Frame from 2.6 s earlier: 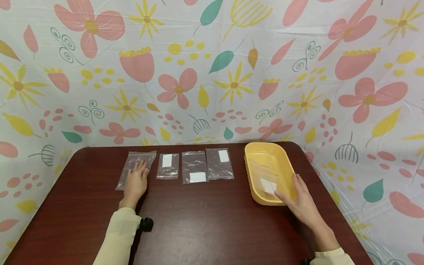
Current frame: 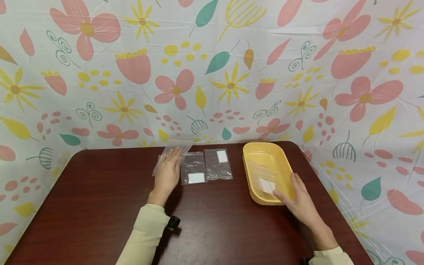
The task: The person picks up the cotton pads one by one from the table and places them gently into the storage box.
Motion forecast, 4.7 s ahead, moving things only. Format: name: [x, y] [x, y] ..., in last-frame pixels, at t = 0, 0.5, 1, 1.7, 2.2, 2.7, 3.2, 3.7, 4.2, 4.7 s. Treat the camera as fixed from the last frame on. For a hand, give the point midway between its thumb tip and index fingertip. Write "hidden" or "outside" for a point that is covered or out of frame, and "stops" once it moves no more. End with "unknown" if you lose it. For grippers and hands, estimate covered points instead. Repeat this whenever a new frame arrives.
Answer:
large clear plastic zip bag: [172, 157] [191, 154] [205, 155] [228, 158] [246, 161] [260, 165] [272, 168] [275, 170] [274, 170] [272, 170]
left hand: [188, 153] [205, 153] [220, 154] [245, 158] [264, 163] [277, 170] [289, 175] stops

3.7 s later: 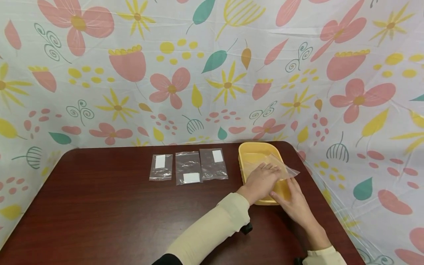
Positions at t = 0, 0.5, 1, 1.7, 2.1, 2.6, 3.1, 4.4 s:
large clear plastic zip bag: [271, 170] [270, 170] [267, 171] [267, 175] stops
left hand: [286, 178] [286, 179] [283, 178] [284, 178] [281, 176] [273, 178] [249, 177] [184, 165]

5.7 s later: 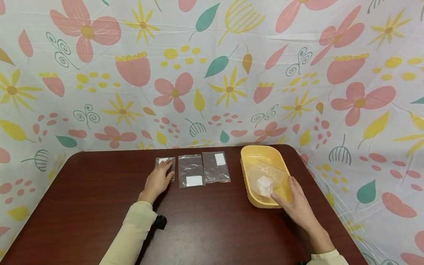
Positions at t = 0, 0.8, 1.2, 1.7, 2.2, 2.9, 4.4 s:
small clear bag with white cotton pad: [165, 169] [165, 169] [165, 169] [165, 169] [164, 169] [163, 166] [178, 162]
left hand: [180, 167] [178, 167] [177, 167] [177, 167] [176, 167] [172, 162] [187, 158]

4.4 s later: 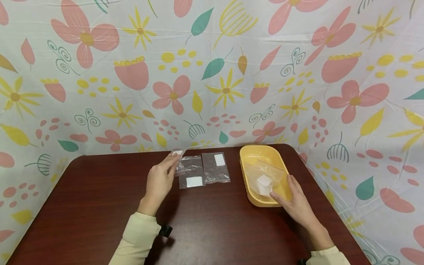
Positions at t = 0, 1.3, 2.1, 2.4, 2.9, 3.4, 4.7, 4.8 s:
small clear bag with white cotton pad: [176, 162] [224, 167] [245, 177] [253, 179] [259, 180] [263, 181] stops
left hand: [186, 158] [233, 165] [257, 173] [264, 175] [269, 175] [272, 178] [275, 185] [275, 185]

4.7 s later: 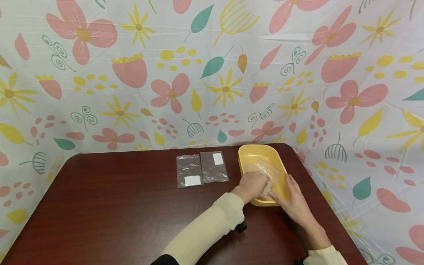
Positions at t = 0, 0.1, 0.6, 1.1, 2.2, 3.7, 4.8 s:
left hand: [273, 185] [274, 185] [275, 182] [271, 179] [225, 173] [205, 174] unknown

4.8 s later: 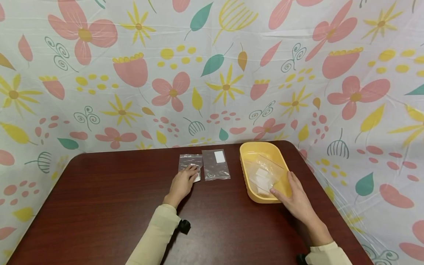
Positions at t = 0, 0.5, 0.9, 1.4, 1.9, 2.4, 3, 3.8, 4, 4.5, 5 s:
medium clear bag with white cotton pad: hidden [191, 167] [191, 165] [196, 158] [198, 155] [207, 157] [227, 159] [246, 166] [250, 166] [257, 169] [260, 172]

